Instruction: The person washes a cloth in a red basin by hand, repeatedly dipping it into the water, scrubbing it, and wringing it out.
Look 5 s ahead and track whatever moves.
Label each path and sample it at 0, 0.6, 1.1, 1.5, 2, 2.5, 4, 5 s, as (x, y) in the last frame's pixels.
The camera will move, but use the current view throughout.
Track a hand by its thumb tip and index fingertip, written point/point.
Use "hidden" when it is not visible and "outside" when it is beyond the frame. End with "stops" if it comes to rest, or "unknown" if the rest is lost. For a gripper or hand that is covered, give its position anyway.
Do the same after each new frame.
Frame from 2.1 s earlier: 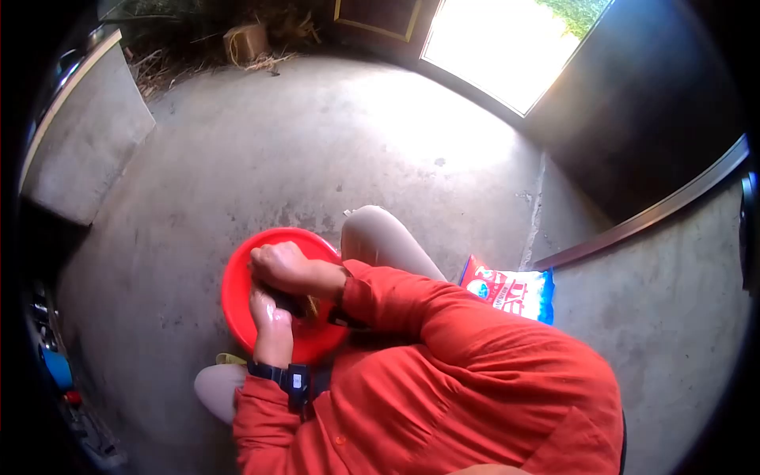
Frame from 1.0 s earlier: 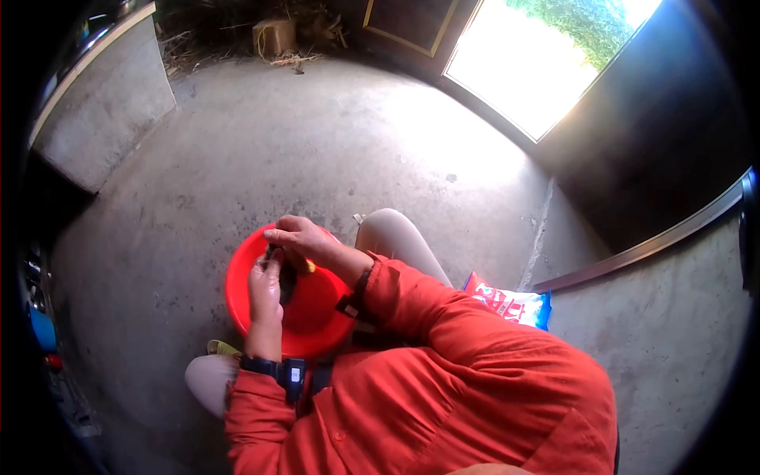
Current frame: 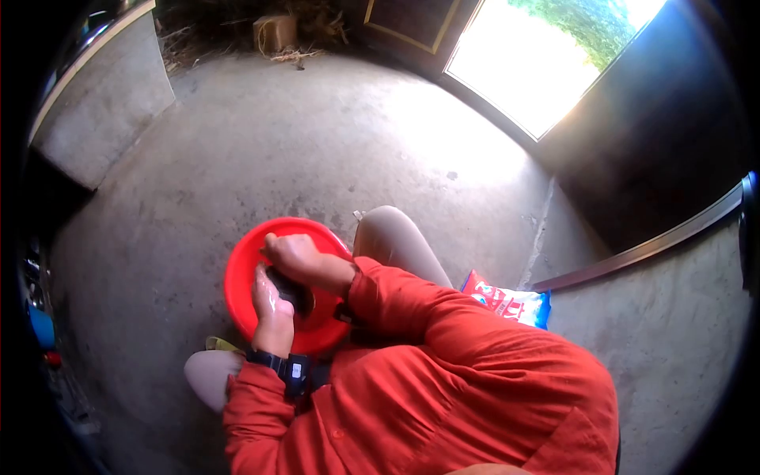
dark gray and yellow cloth: (290, 291) (284, 284) (313, 265) (303, 275) (294, 287) (283, 247) (272, 284) (314, 279)
left hand: (257, 259)/(270, 256) (244, 252)/(267, 249) (236, 263)/(261, 261) (261, 257)/(276, 254) (246, 243)/(256, 248) (249, 242)/(251, 239) (245, 251)/(255, 249) (222, 285)/(227, 280)
right hand: (265, 253)/(275, 247) (265, 236)/(263, 235) (254, 285)/(252, 275) (256, 279)/(258, 272) (273, 263)/(277, 252) (281, 223)/(283, 217) (264, 274)/(266, 265) (333, 312)/(335, 312)

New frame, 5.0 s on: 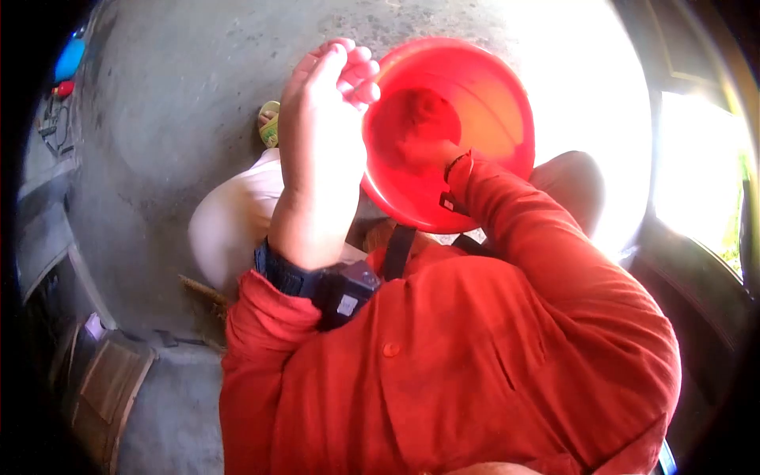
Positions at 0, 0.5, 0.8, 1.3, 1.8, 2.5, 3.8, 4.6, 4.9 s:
dark gray and yellow cloth: (425, 116) (426, 123) (411, 135) (458, 157) (440, 138) (447, 114) (454, 117) (444, 144) (459, 119)
left hand: (332, 50)/(348, 48) (354, 46)/(366, 47) (382, 49)/(396, 52) (394, 80)/(410, 96) (424, 86)/(449, 97) (419, 68)/(436, 73) (417, 69)/(438, 79) (433, 83)/(460, 82) (444, 70)/(461, 75)
right hand: (416, 167)/(417, 168) (417, 171)/(418, 174) (425, 156)/(427, 161) (504, 131)/(482, 119) (483, 153)/(473, 121) (491, 92)/(485, 95) (468, 95)/(461, 81) (452, 97)/(459, 95) (472, 110)/(472, 81)

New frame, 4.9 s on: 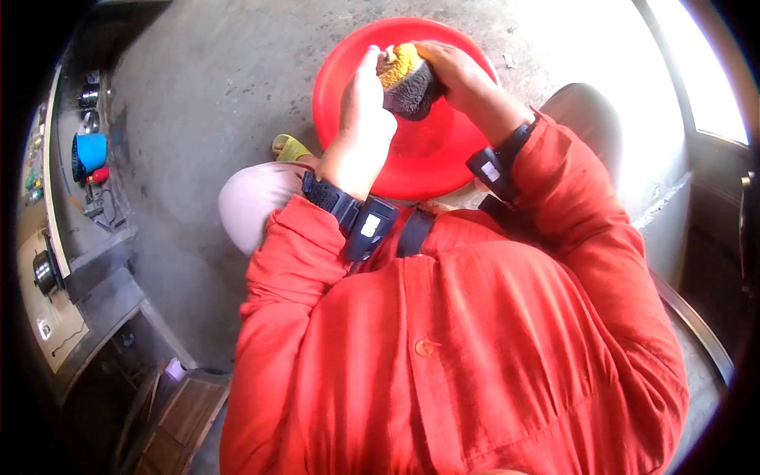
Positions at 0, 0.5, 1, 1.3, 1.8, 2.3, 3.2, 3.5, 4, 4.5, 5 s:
dark gray and yellow cloth: (407, 82) (393, 111) (400, 90) (403, 77) (393, 101) (395, 75) (403, 82) (411, 66) (408, 100) (408, 72) (416, 105)
left hand: (369, 48)/(387, 45) (353, 50)/(404, 55) (366, 51)/(392, 52) (357, 39)/(378, 43) (380, 66)/(403, 66) (352, 46)/(374, 43) (354, 45)/(383, 40) (362, 52)/(386, 53) (391, 68)/(407, 60) (361, 46)/(398, 51) (387, 57)/(412, 63)
right hand: (417, 69)/(404, 46) (375, 116)/(365, 85) (395, 44)/(400, 42) (423, 77)/(408, 47) (383, 73)/(385, 63) (416, 74)/(406, 43) (418, 43)/(400, 60) (413, 41)/(405, 40) (394, 57)/(399, 58) (403, 50)/(403, 40) (394, 60)/(401, 50)

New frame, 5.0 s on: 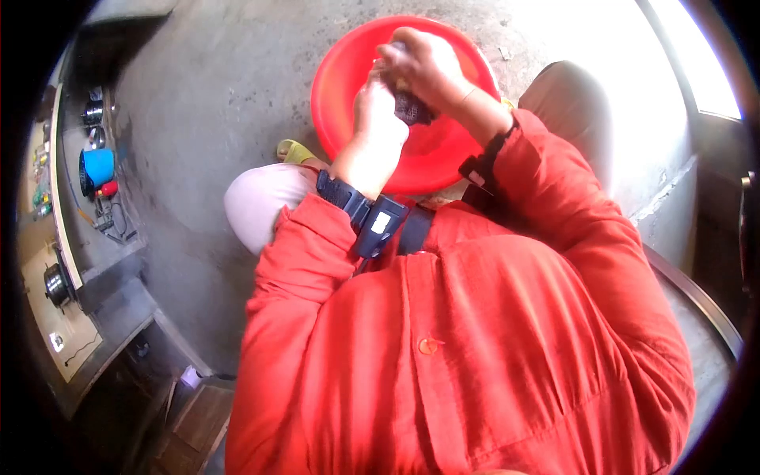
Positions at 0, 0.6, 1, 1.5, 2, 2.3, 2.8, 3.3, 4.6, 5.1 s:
dark gray and yellow cloth: (410, 102) (406, 79) (409, 121) (389, 68) (375, 91) (400, 87) (398, 60) (376, 80) (393, 69) (434, 60)
left hand: (377, 57)/(402, 61) (362, 58)/(397, 63) (399, 79)/(410, 75) (346, 44)/(366, 39) (370, 69)/(396, 68) (360, 51)/(373, 57) (335, 51)/(344, 58) (370, 56)/(400, 54) (331, 57)/(343, 40) (364, 27)/(368, 23)
right hand: (384, 60)/(391, 49) (385, 38)/(382, 35) (361, 76)/(376, 71) (410, 39)/(405, 44) (364, 93)/(372, 82) (402, 58)/(409, 50) (434, 35)/(423, 19) (362, 70)/(353, 56) (429, 56)/(429, 48) outside

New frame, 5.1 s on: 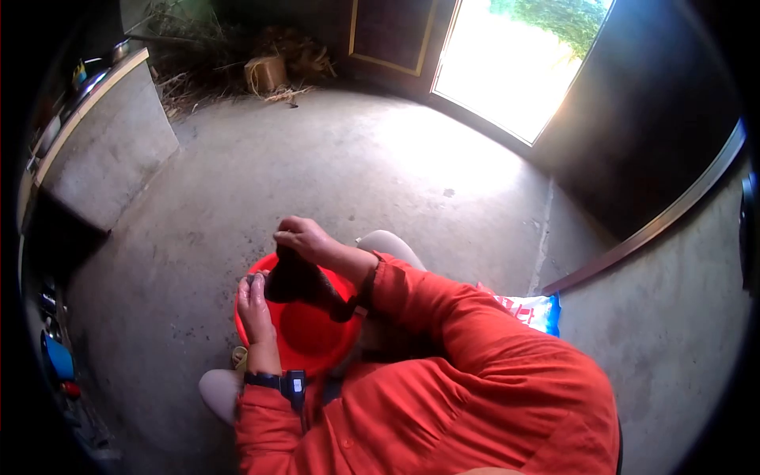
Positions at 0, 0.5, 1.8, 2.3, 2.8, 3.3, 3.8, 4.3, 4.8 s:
dark gray and yellow cloth: (299, 283) (299, 283) (293, 283) (278, 304) (289, 300) (299, 297) (286, 278) (294, 309) (289, 292)
left hand: (259, 276)/(260, 272) (266, 295)/(275, 285) (264, 266)/(269, 262) (248, 275)/(267, 270) (272, 285)/(283, 279) (266, 269)/(285, 265) (250, 266)/(265, 264) (254, 278)/(272, 273) (258, 268)/(275, 268)
right hand: (276, 235)/(279, 236) (249, 300)/(253, 292) (270, 258)/(275, 261) (258, 292)/(261, 283) (261, 294)/(271, 288) (281, 262)/(281, 261) (281, 244)/(282, 248) (268, 287)/(267, 281) (276, 258)/(276, 258)

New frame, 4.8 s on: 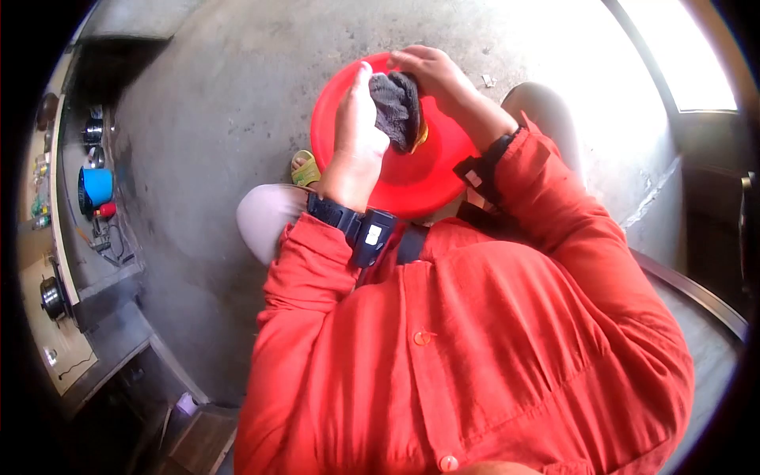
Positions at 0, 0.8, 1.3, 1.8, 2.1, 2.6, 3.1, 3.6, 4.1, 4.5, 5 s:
dark gray and yellow cloth: (397, 110) (432, 100) (443, 90) (379, 119) (410, 142) (411, 127) (425, 98) (409, 118) (436, 85) (364, 121) hidden
left hand: (360, 66)/(387, 73) (407, 82)/(415, 84) (421, 99)/(422, 97) (330, 79)/(368, 79) (369, 88)/(389, 86) (372, 73)/(403, 78) (394, 73)/(408, 73) (386, 67)/(394, 69) (398, 77)/(397, 87) (350, 83)/(376, 99) (367, 93)/(387, 87)
right hand: (393, 59)/(391, 60) (448, 35)/(441, 39) (452, 30)/(448, 39) (371, 99)/(373, 88) (369, 91)/(380, 89) (404, 57)/(394, 68) (427, 58)/(412, 61) (405, 93)/(399, 88) (477, 22)/(465, 23) (364, 141)/(363, 119) (367, 108)/(384, 106)

